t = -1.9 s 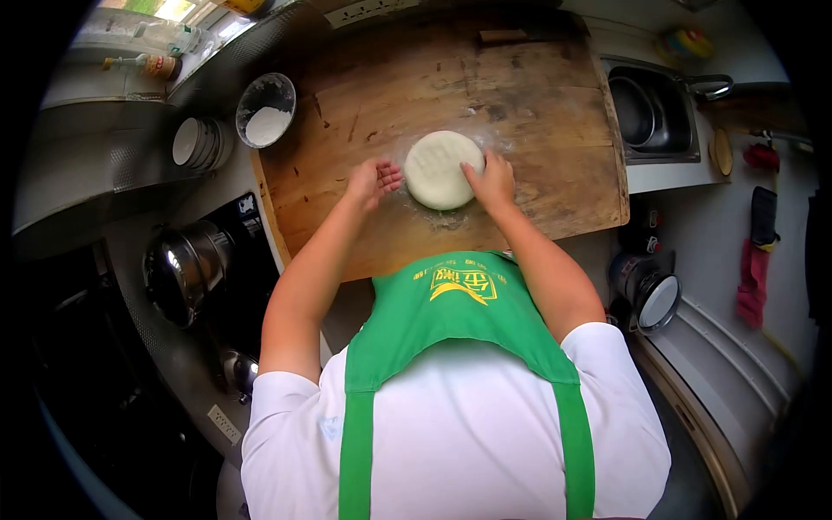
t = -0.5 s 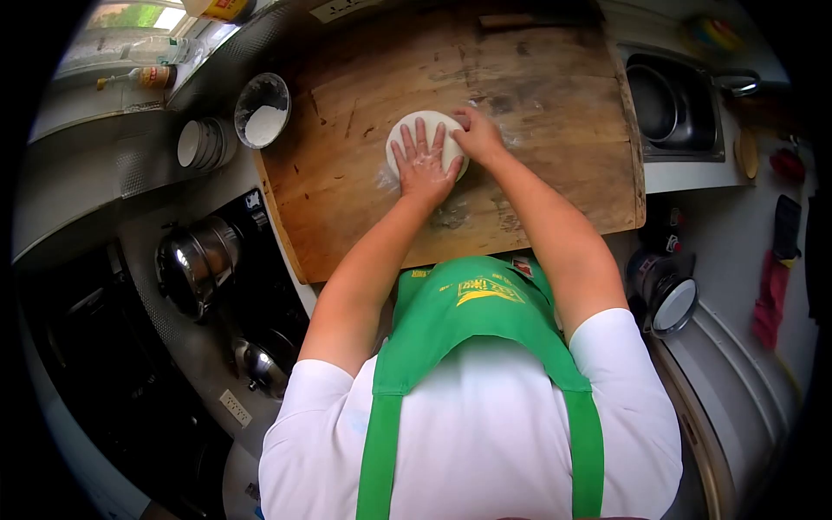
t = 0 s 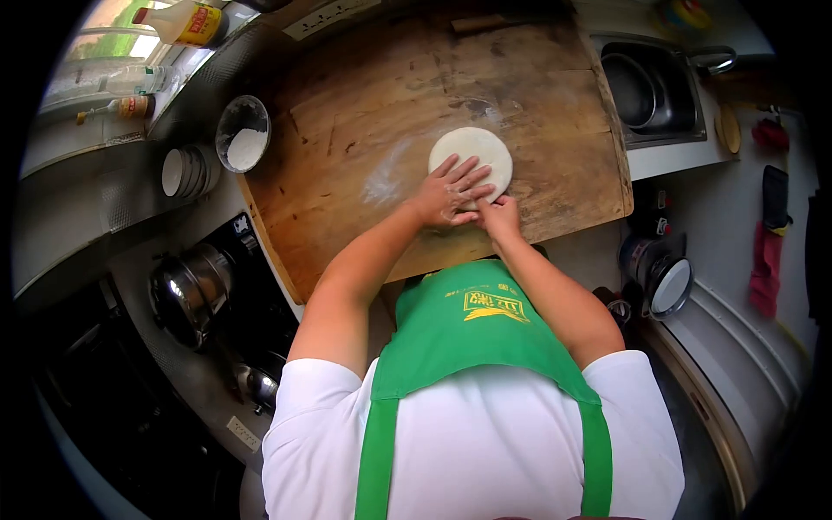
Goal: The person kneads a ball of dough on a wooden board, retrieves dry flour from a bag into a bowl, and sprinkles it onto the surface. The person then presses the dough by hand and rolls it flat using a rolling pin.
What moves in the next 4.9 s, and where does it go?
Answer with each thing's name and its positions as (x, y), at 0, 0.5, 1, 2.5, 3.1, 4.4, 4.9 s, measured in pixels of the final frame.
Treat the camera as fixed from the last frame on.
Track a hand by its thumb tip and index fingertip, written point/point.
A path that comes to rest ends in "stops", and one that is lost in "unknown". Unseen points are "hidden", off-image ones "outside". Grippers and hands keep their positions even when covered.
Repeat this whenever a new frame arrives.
round white dough: (471, 165) (439, 171) (450, 181) (448, 175) (450, 183) (446, 174) (444, 179)
left hand: (475, 217)/(493, 187) (440, 171)/(406, 146) (442, 165)/(423, 126) (491, 191)/(511, 166) (459, 199)/(486, 177) (478, 186)/(507, 166) (469, 193)/(493, 173)
right hand: (474, 198)/(479, 194) (458, 186)/(473, 188) (438, 238)/(424, 192) unknown

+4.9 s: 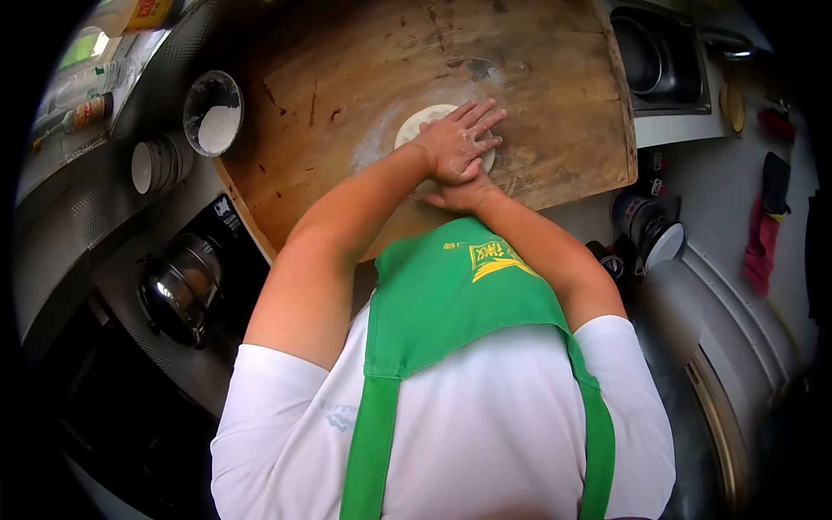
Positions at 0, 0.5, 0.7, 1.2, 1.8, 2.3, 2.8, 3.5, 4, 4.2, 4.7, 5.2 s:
long wooden rolling pin: hidden hidden hidden hidden hidden (751, 59) (751, 59) hidden (657, 23) (501, 102) (432, 152) (438, 152)
left hand: (473, 163)/(499, 140) (460, 185)/(489, 159) (461, 185)/(489, 160) (494, 185)/(525, 157) (488, 166)/(500, 127) (481, 148)/(471, 108) (472, 136)/(444, 102) (483, 143)/(455, 109) (541, 100)/(566, 66) (451, 120)/(436, 124) (379, 165)/(375, 173) (379, 157)/(373, 167)
right hand: (417, 204)/(413, 150) (414, 219)/(405, 178) (414, 217)/(408, 175) (432, 217)/(433, 173) (435, 212)/(442, 162) (474, 199)/(464, 151) (746, 80)/(743, 74) unknown

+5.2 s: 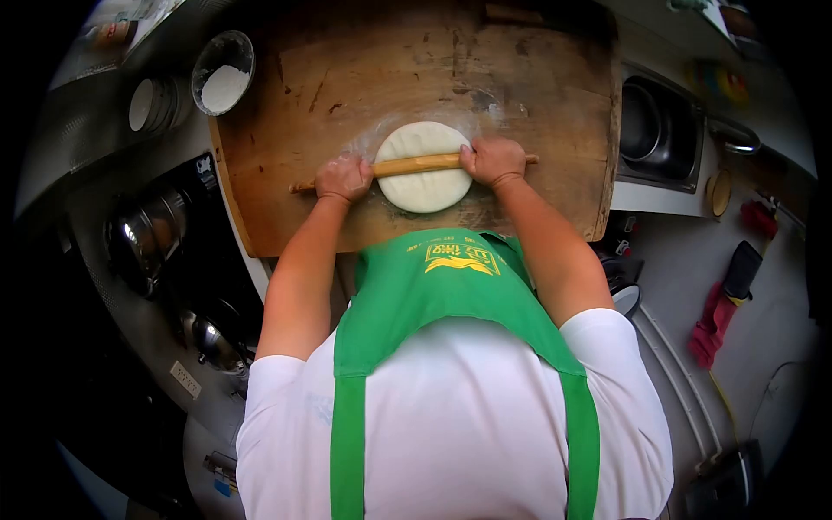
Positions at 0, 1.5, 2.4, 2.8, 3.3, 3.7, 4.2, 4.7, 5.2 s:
round white dough: (424, 166) (420, 160) (419, 158) stops
long wooden rolling pin: (417, 164) (416, 187) (423, 195) (421, 193) (421, 161) (420, 167) (413, 139) (415, 144) (407, 125)
left hand: (362, 155)/(354, 162) (362, 187)/(355, 192) (366, 200)/(361, 199) (367, 196)/(363, 193) (354, 163)/(348, 175) (358, 161)/(353, 167) (346, 141)/(341, 152) (353, 142)/(348, 147) (338, 123)/(335, 133)
right hand: (457, 138)/(473, 150) (473, 165)/(490, 169) (482, 172)/(493, 180) (482, 174)/(490, 178) (484, 141)/(497, 152) (482, 142)/(493, 147) (482, 117)/(493, 128) (479, 114)/(489, 119) (471, 90)/(486, 103)

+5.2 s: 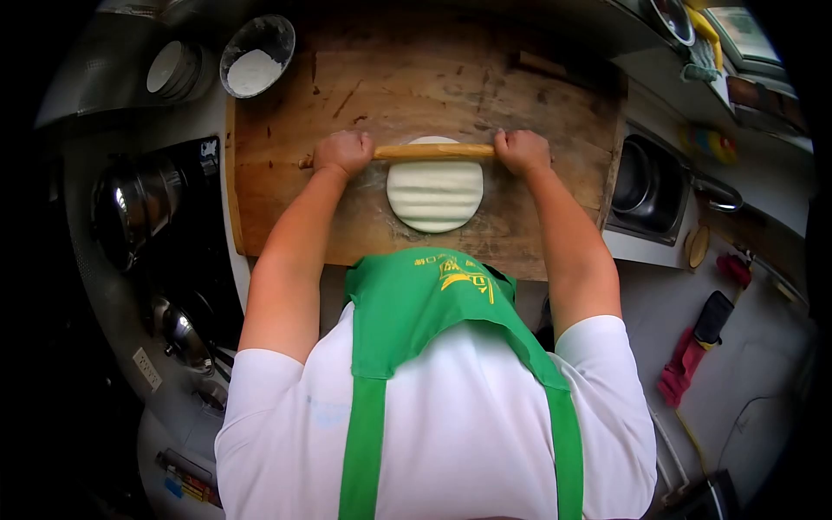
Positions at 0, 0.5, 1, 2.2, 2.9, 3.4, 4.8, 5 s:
round white dough: (434, 185) (434, 178) (431, 175) (421, 208) (431, 195) (435, 190) stops
long wooden rolling pin: (426, 152) (427, 145) (420, 191) (419, 225) (417, 200) (415, 211) (434, 198) (431, 199)
left hand: (362, 138)/(355, 146) (366, 133)/(359, 137) (369, 189)/(361, 194) (386, 246)/(372, 250) (369, 170)/(356, 173) (361, 196)/(356, 195) (364, 185)/(357, 195) (365, 187)/(358, 192)
right hand: (500, 133)/(508, 147) (502, 132)/(508, 142) (491, 177)/(500, 181) (487, 163)/(500, 167) (498, 219)/(499, 230) (489, 212)/(495, 215) (507, 180)/(512, 190) (503, 180)/(509, 186)

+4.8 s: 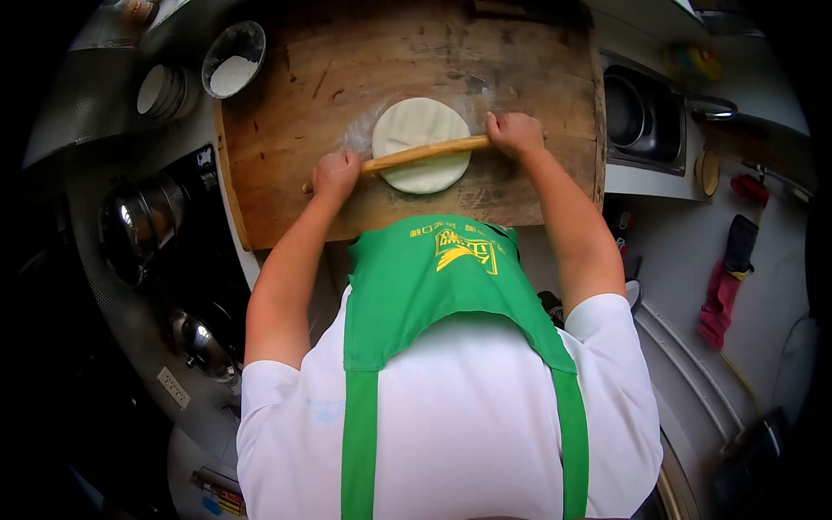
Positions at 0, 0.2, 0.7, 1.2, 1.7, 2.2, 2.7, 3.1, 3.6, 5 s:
long wooden rolling pin: (421, 152) (419, 155) (418, 152) (412, 139) (410, 131) (408, 128) (396, 118) (398, 117) (388, 108) (406, 128)
left hand: (352, 153)/(348, 166) (354, 157)/(349, 164) (355, 153)/(350, 163) (347, 139)/(343, 147) (341, 125)/(337, 139) (345, 133)/(341, 139) (325, 117)/(324, 133) (336, 129)/(334, 132) (317, 109)/(319, 120) (368, 115)/(363, 95)
right hand: (489, 120)/(498, 133) (486, 123)/(495, 129) (485, 118)/(494, 126) (479, 107)/(490, 115) (477, 94)/(490, 110) (474, 102)/(486, 104) (462, 73)/(478, 89) (463, 79)/(470, 84) (453, 60)/(470, 74) (484, 160)/(484, 173)

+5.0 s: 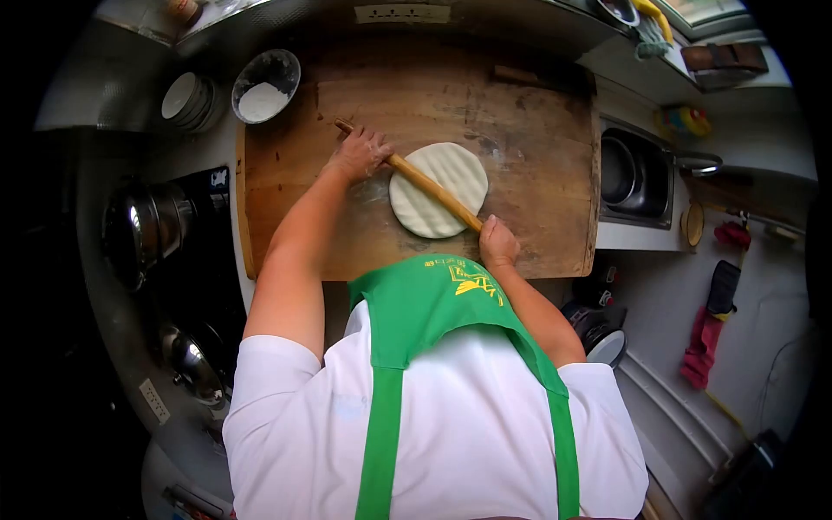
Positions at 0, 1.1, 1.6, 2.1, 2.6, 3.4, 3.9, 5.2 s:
long wooden rolling pin: (422, 181) (439, 212) (429, 213) (433, 211) (436, 192) (439, 180) (438, 173) (436, 171)
left hand: (389, 164)/(387, 145) (390, 231)/(374, 218) (384, 219)/(364, 201) (382, 210)/(370, 208) (381, 188)/(370, 197) (378, 170)/(369, 183) (379, 170)/(371, 174) (376, 153)/(365, 164)
right hand: (490, 216)/(488, 228) (505, 185)/(508, 191) (507, 204)/(507, 215) (500, 188)/(506, 196) (509, 161)/(511, 173) (511, 152)/(513, 163) (505, 151)/(509, 157) (510, 156)/(511, 167)

